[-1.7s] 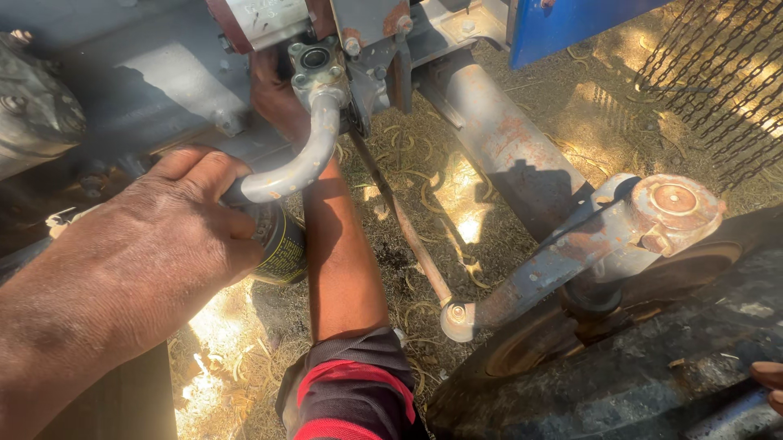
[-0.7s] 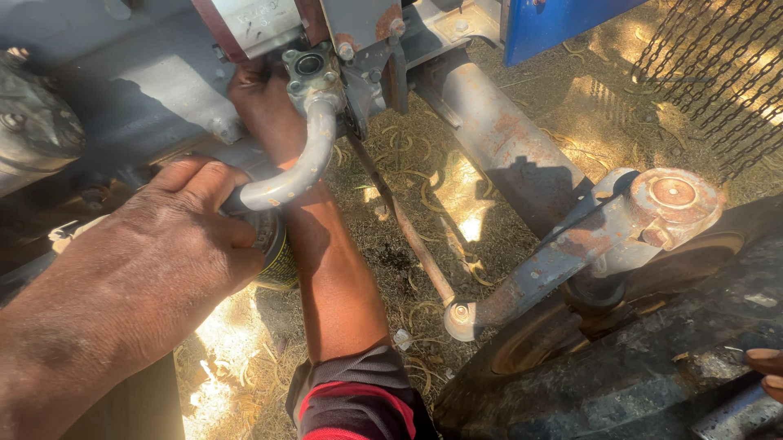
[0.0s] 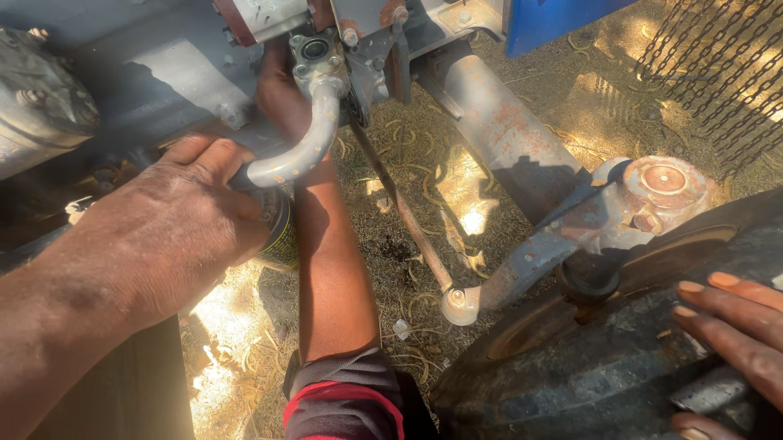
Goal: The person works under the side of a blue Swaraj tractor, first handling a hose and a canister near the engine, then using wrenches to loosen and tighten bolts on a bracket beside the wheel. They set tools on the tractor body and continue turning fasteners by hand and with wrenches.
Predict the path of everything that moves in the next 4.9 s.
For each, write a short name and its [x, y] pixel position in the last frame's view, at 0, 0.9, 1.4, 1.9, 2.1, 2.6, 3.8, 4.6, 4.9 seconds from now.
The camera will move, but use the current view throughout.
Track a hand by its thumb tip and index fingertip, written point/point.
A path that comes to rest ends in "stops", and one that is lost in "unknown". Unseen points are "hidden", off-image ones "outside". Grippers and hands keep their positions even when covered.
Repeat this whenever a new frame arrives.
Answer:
filter canister with curved grey pipe: [267, 189] [255, 194] [257, 194] [256, 194] [257, 193] [256, 192] [250, 194] [255, 188] [255, 189]
left hand: [199, 253]/[225, 252] [195, 257]/[222, 252] [205, 258]/[228, 250] [197, 259]/[226, 249] [201, 262]/[230, 250] [314, 100]/[313, 76] [317, 62]/[268, 35] [316, 61]/[278, 29] [314, 63]/[280, 31]
right hand: [676, 420]/[691, 318] [658, 390]/[660, 321] [661, 391]/[659, 322] [669, 373]/[657, 323] [669, 393]/[654, 320] [647, 418]/[658, 319] [638, 422]/[657, 326] [652, 414]/[656, 321] [650, 412]/[656, 319]

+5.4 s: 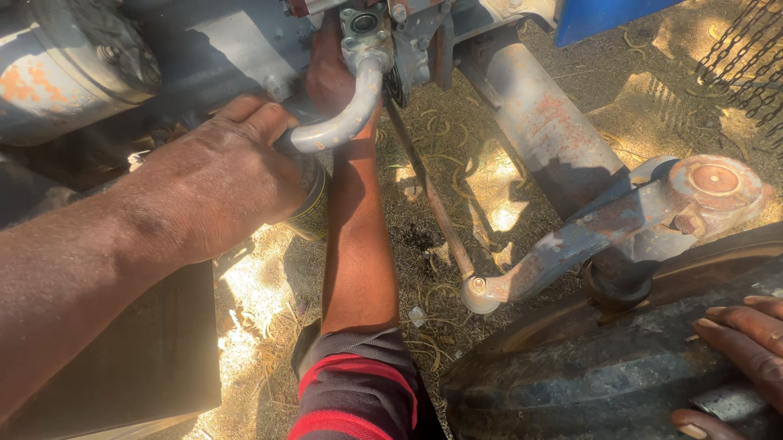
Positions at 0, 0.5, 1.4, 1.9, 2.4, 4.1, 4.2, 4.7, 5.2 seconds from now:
filter canister with curved grey pipe: [302, 161] [306, 160] [317, 170] [319, 179] [318, 186] [287, 165] stops
small ring spanner: hidden hidden [374, 156] [516, 166] outside hidden hidden hidden hidden
left hand: [369, 41]/[335, 6] [369, 40]/[328, 3] [254, 211]/[281, 203] [277, 208]/[293, 204] [289, 209]/[300, 206] [344, 104]/[369, 83] [344, 104]/[369, 82] [358, 103]/[374, 79] [425, 90]/[390, 47]
right hand: [676, 418]/[700, 325] [675, 418]/[699, 323] [711, 379]/[724, 294] [571, 296]/[536, 270] outside unknown

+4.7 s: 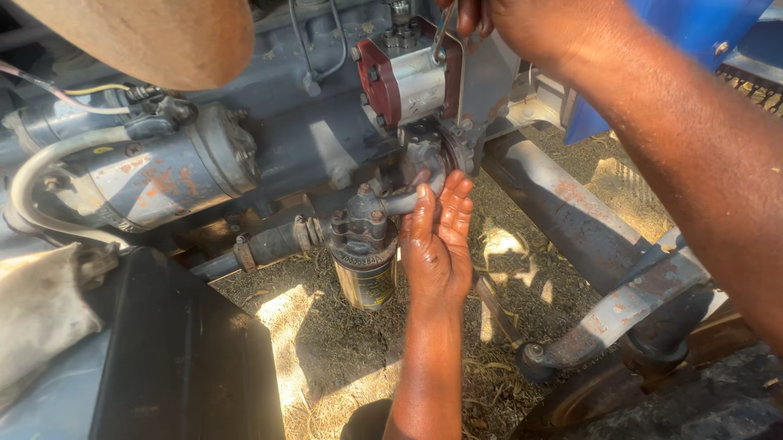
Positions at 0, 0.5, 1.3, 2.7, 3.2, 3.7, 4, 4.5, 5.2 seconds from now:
small ring spanner: hidden hidden [478, 119] [469, 128] [461, 131] [460, 159] [453, 160] [434, 225] [438, 231]
left hand: [422, 191]/[427, 172] [489, 182]/[446, 149] [499, 158]/[427, 125] [445, 134]/[431, 110] [455, 137]/[439, 114] [449, 155]/[430, 136] [452, 177]/[419, 159] [441, 208]/[415, 182] [433, 219]/[410, 198]

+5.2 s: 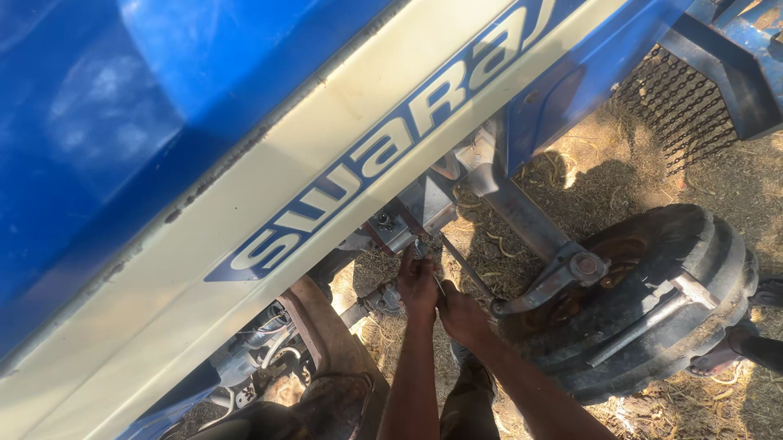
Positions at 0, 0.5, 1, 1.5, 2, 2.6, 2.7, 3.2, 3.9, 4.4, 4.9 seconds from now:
small ring spanner: [433, 274] [440, 274] [429, 259] [426, 257] [440, 276] [433, 270] [431, 267] [425, 257] [432, 268] [439, 278] [468, 286]
left hand: [428, 259]/[411, 242] [435, 258]/[415, 237] [436, 261]/[414, 244] [437, 262]/[415, 249] [431, 264]/[415, 247] [436, 261]/[416, 242] [436, 263]/[415, 242] [436, 264]/[413, 247] [436, 262]/[411, 242] [422, 266]/[402, 251] [384, 213]/[381, 205]
right hand: [436, 293]/[441, 289] [437, 279]/[438, 277] [436, 289]/[441, 263] [429, 294]/[441, 257] [440, 285]/[440, 277] [439, 294]/[444, 258] [438, 295]/[446, 257] [438, 296]/[444, 256] [435, 293]/[442, 252] [463, 310]/[458, 298] [485, 308]/[477, 293]

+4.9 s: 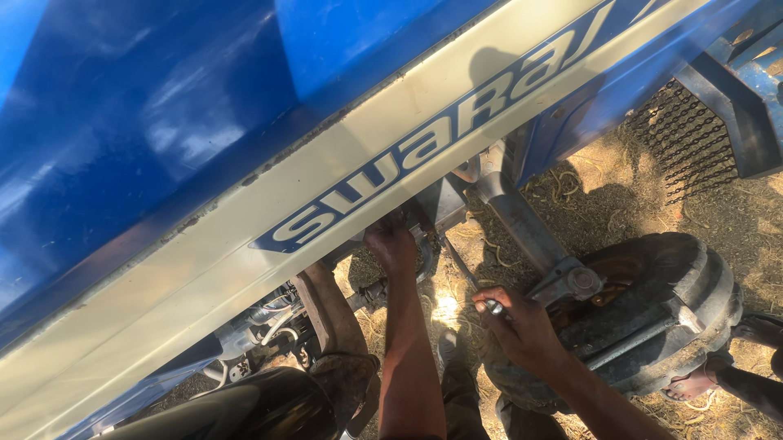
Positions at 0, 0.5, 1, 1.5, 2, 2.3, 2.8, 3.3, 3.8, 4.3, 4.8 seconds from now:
small ring spanner: [471, 287] [426, 211] [425, 221] [425, 231] [425, 240] [423, 237] [420, 233] [420, 232] [420, 231] hidden hidden
left hand: [397, 209]/[394, 201] [404, 231]/[399, 222] [418, 214]/[404, 201] [418, 205]/[405, 195] [423, 216]/[401, 206] [409, 207]/[398, 197] [423, 210]/[402, 203] [423, 211]/[401, 190] [420, 213]/[395, 206] [419, 209]/[401, 197] [415, 208]/[399, 197]
right hand: [485, 310]/[479, 295] [439, 217]/[435, 206] [386, 203]/[386, 196] [366, 198]/[368, 195] [429, 249]/[423, 231] [385, 218]/[384, 210] [429, 248]/[429, 234] [361, 204]/[365, 201] [428, 248]/[424, 232] [395, 224]/[392, 213] [390, 216]/[388, 207]

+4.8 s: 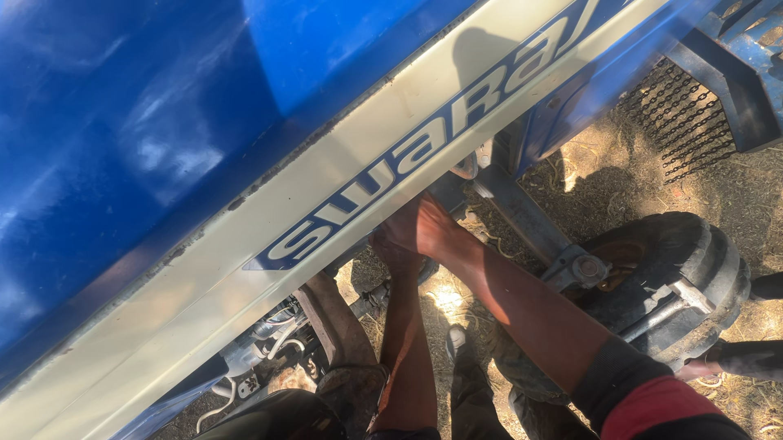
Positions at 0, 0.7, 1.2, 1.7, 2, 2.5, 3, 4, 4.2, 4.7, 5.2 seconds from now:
left hand: [413, 209]/[397, 199] [409, 200]/[390, 190] [406, 206]/[396, 198] [412, 204]/[398, 193] [404, 200]/[403, 191] [399, 199]/[401, 187] [398, 202]/[397, 197] [389, 197]/[385, 185] [392, 198]/[390, 192] [400, 209]/[398, 211] [407, 206]/[387, 197]
right hand: [389, 220]/[386, 211] [380, 215]/[379, 198] [405, 242]/[399, 220] [361, 213]/[363, 204] [356, 213]/[357, 212] [360, 214]/[362, 212] [395, 236]/[393, 218] [358, 212]/[357, 205] [365, 209]/[363, 199] [394, 238]/[389, 218] [379, 221]/[372, 211]

